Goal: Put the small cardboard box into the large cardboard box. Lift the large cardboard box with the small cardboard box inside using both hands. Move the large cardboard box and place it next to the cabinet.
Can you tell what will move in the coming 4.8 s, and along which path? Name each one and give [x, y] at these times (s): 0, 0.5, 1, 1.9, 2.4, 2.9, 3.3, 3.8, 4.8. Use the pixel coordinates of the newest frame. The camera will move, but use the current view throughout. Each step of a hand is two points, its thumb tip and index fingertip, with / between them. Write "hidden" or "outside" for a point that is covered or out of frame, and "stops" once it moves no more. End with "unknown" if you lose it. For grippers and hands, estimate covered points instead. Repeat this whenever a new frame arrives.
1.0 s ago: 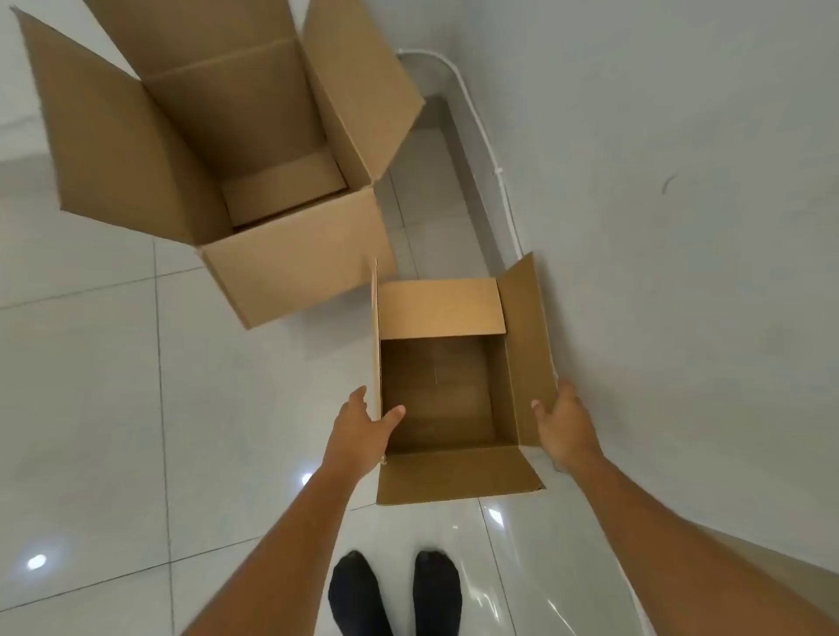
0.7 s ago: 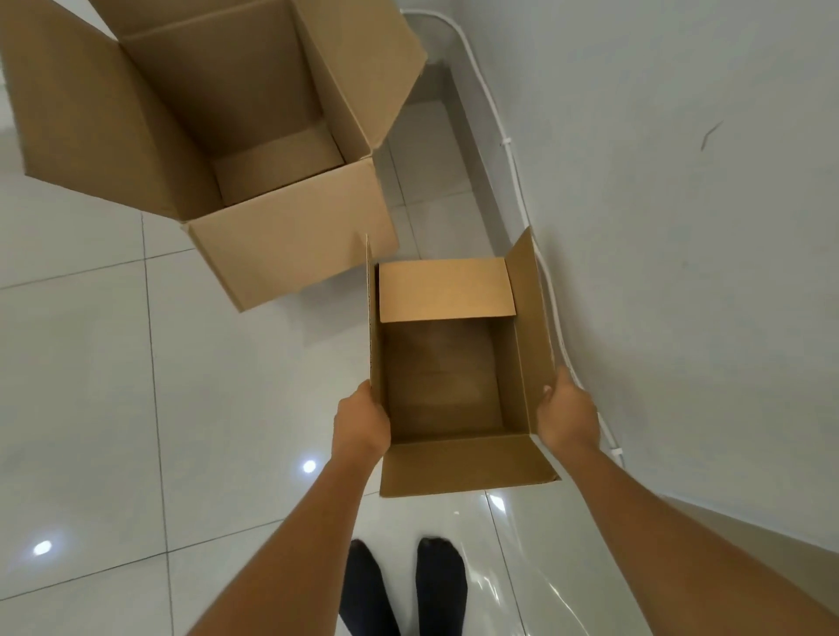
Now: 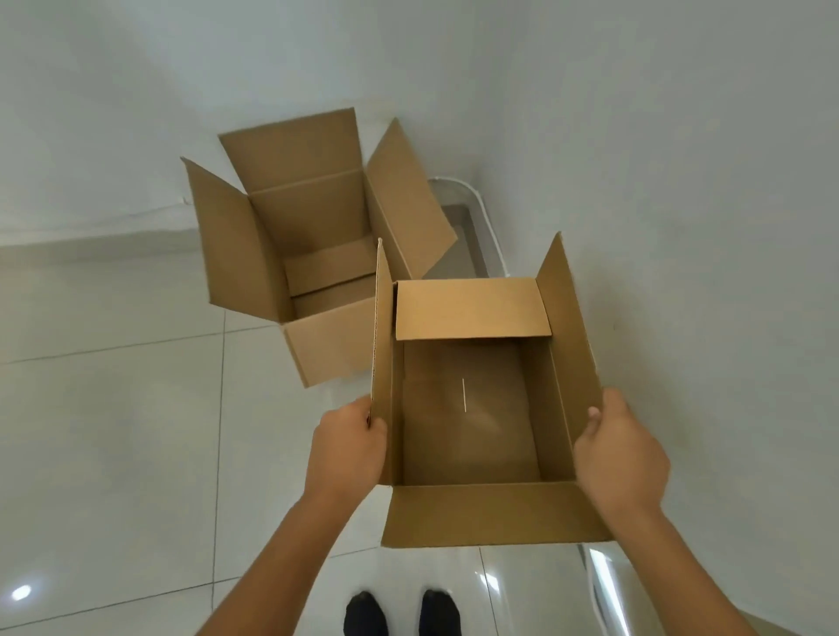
small cardboard box: [478, 400] [356, 246] [304, 190] [326, 259] [323, 252] [323, 259] [313, 258] [215, 280] [10, 305]
large cardboard box: [321, 249] [321, 249] [321, 249] [321, 249] [321, 249] [329, 254] [318, 249] [223, 270] [24, 291]
left hand: [366, 413]/[376, 435] [193, 256]/[207, 279] [201, 197]/[208, 213] [280, 265]/[279, 261] [284, 277]/[288, 274] [295, 325]/[303, 321] [263, 324]/[278, 322] [151, 355]/[174, 350] outside
right hand: [600, 413]/[601, 409] [490, 216]/[493, 213] [387, 151]/[389, 148] [377, 240]/[380, 235] [389, 272]/[380, 250] [384, 294]/[376, 286] [363, 298]/[355, 293] [260, 323]/[252, 318] [67, 350]/[60, 348]

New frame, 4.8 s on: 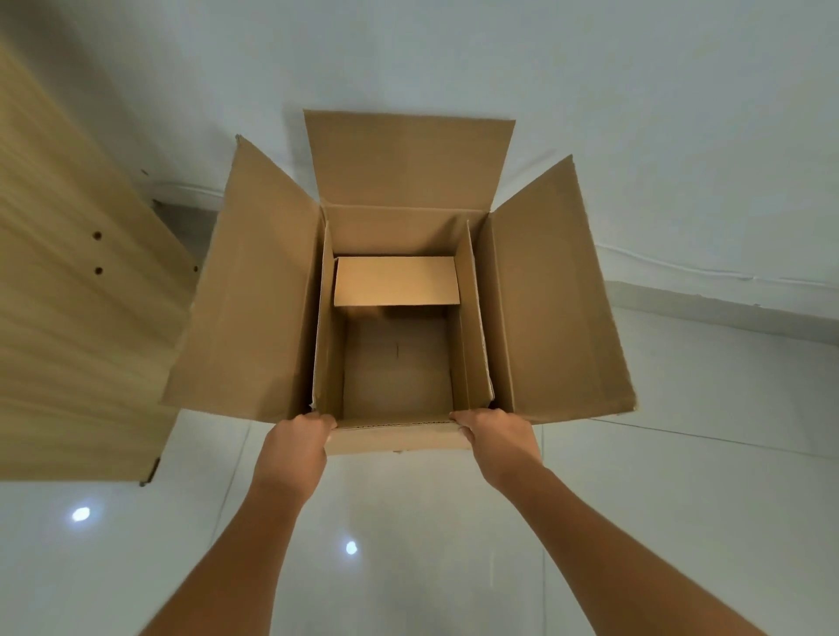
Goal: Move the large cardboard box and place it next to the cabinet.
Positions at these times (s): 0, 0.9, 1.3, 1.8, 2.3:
small cardboard box: [397, 338] [273, 312] [263, 313] [241, 294] [234, 279]
large cardboard box: [404, 319] [302, 303] [295, 305] [274, 286] [268, 270]
left hand: [304, 440]/[330, 423] [162, 404]/[182, 402] [140, 404]/[160, 398] [117, 366]/[140, 363] [112, 341]/[133, 340]
right hand: [478, 435]/[459, 424] [332, 412]/[318, 402] [308, 418]/[294, 407] [282, 395]/[269, 387] [273, 375]/[260, 362]

